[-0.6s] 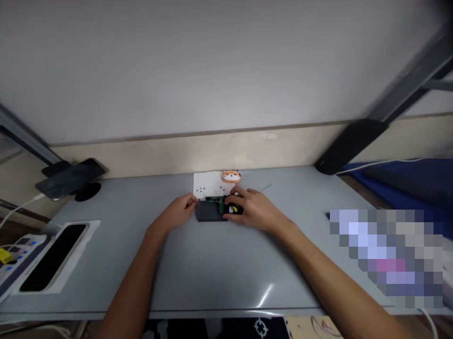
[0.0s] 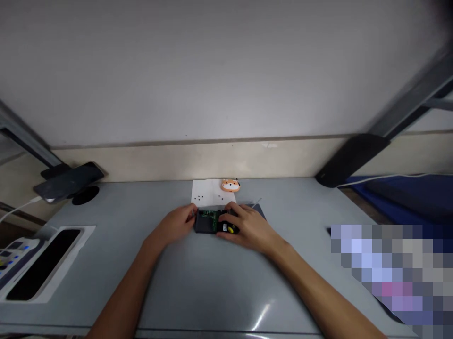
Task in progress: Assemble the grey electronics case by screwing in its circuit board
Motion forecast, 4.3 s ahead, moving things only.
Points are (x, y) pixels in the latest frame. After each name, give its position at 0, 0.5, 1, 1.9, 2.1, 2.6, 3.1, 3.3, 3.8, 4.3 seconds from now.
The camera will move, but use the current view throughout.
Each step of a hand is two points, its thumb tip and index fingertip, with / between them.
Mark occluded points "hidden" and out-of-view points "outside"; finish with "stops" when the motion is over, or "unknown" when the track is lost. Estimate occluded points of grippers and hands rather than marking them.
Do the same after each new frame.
green circuit board: (216, 219) (215, 222) (215, 221) (216, 227) (217, 227) (218, 227) (219, 229) stops
grey case tray: (211, 223) (211, 224) (211, 224) (212, 230) (214, 230) (214, 230) (216, 232) stops
grey case cover: (258, 211) (258, 211) (258, 211) (258, 211) (258, 211) (258, 211) (252, 215) (253, 216) (250, 216) (248, 218)
black and yellow screwdriver: (234, 227) (235, 229) (234, 228) (244, 219) (276, 202) (249, 199) (250, 196) stops
left hand: (196, 218)/(196, 221) (196, 217)/(198, 220) (197, 217)/(201, 216) (196, 213)/(199, 215) (224, 239)/(229, 216) (223, 239)/(227, 218) (224, 240)/(230, 222) stops
right hand: (220, 235)/(219, 222) (219, 236)/(219, 224) (219, 234)/(219, 223) (231, 218)/(226, 216) (274, 189)/(262, 197) (268, 183)/(254, 195) (263, 182)/(251, 192) (260, 182)/(250, 193) (259, 183)/(251, 193) (264, 182)/(252, 193)

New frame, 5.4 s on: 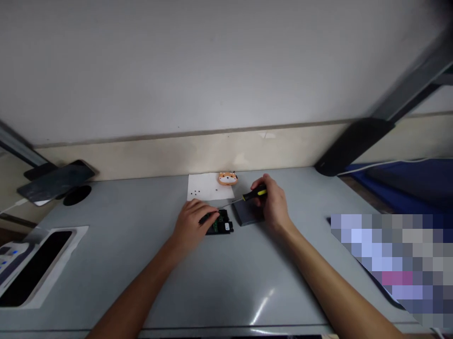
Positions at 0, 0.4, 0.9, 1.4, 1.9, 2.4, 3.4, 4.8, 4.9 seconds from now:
black and yellow screwdriver: (249, 196) (248, 198) (248, 198) (243, 200) (241, 201) (241, 200) (238, 206) (248, 206) (245, 206)
left hand: (218, 213)/(219, 213) (219, 214)/(218, 216) (227, 229)/(223, 205) (223, 233)/(226, 212) (222, 233)/(225, 213) stops
right hand: (266, 173)/(253, 189) (262, 175)/(250, 191) (260, 180)/(251, 188) (247, 189)/(243, 194) (244, 190)/(242, 195) (243, 188)/(242, 195) (231, 204)/(233, 208) (252, 196)/(249, 199) (248, 197)/(246, 200)

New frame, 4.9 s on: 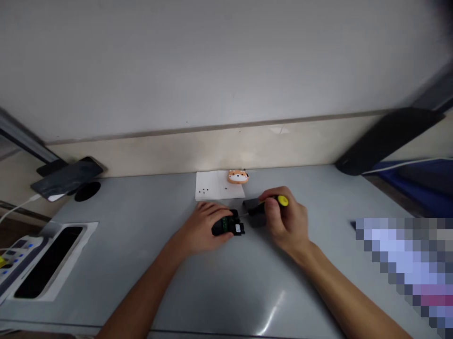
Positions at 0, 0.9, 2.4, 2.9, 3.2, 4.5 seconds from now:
black and yellow screwdriver: (260, 208) (257, 204) (260, 200) (257, 201) (258, 201) (239, 193)
right hand: (264, 198)/(262, 201) (261, 193)/(258, 197) (268, 186)/(261, 194) (263, 189)/(259, 194) (262, 189)/(259, 195) (232, 181)/(232, 187)

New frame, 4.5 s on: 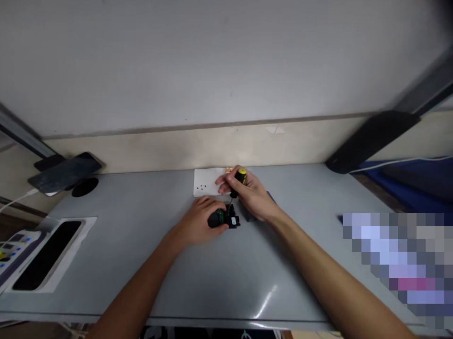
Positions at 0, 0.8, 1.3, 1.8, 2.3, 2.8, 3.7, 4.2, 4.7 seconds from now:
black and yellow screwdriver: (236, 187) (247, 185) (249, 185) (253, 191) (249, 191) (248, 193) (251, 186) (246, 177) (245, 177)
tiny black screw: (225, 184) (225, 184) (225, 184) (225, 184) (225, 184) (225, 184) (225, 184) (225, 185) (216, 189)
left hand: (226, 226)/(230, 214) (228, 226)/(231, 216) (228, 226)/(231, 216) (228, 226)/(232, 216) (228, 225)/(232, 216) (228, 225)/(231, 216) (232, 223)/(235, 216) (224, 211)/(230, 208) (209, 197)/(213, 194)
right hand: (230, 176)/(229, 182) (257, 166)/(238, 172) (256, 167)/(239, 170) (249, 174)/(255, 183) (250, 173)/(252, 184) (246, 180)/(251, 184) (248, 171)/(252, 173) (246, 172)/(248, 172) (251, 166)/(252, 171)

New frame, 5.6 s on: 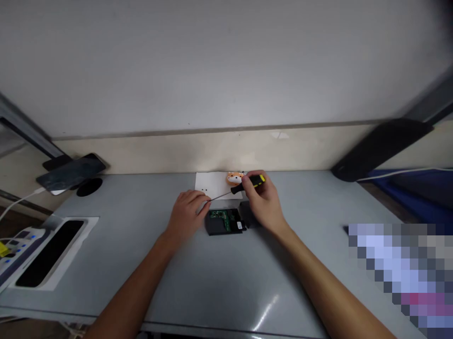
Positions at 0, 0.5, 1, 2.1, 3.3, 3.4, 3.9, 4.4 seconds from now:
black and yellow screwdriver: (239, 188) (234, 191) (231, 194) (224, 190) (226, 192) (224, 190) (228, 190) (228, 192)
left hand: (209, 202)/(212, 201) (213, 208)/(219, 201) (204, 210)/(214, 211) stops
right hand: (244, 177)/(245, 178) (234, 186)/(237, 179) (229, 188)/(233, 182) (221, 181)/(222, 175) (231, 173)/(224, 177) (235, 171)/(220, 176) (240, 169)/(226, 176) (242, 168)/(225, 170)

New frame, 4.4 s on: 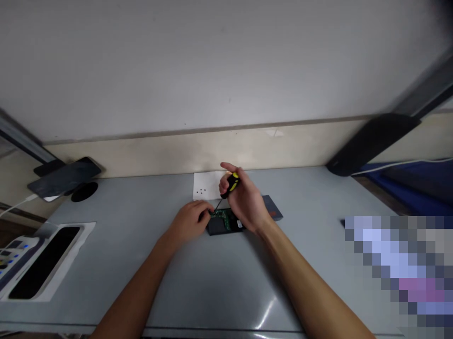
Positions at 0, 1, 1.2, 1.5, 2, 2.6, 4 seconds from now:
right hand: (240, 167)/(224, 169) (237, 170)/(229, 172) (231, 173)/(225, 179) (238, 170)/(228, 174) (237, 171)/(237, 181) (229, 177)/(229, 188) (240, 168)/(224, 178)

